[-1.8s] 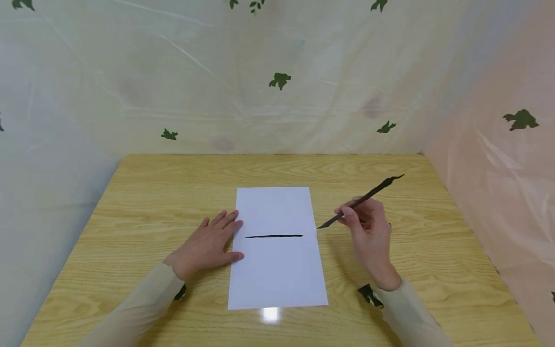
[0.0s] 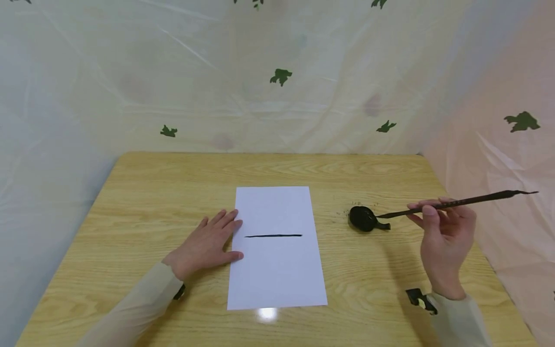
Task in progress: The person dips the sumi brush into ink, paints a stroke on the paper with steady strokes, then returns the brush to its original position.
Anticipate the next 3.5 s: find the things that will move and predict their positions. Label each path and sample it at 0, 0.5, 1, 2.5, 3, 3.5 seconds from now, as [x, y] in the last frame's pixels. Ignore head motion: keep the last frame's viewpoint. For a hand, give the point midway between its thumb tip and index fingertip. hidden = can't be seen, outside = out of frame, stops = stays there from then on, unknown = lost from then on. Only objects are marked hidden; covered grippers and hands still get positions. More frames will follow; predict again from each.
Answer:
dark sumi brush: [449, 204] [443, 206] [427, 219] [374, 253] stops
right hand: [434, 203] [429, 205] [412, 215] [379, 254] stops

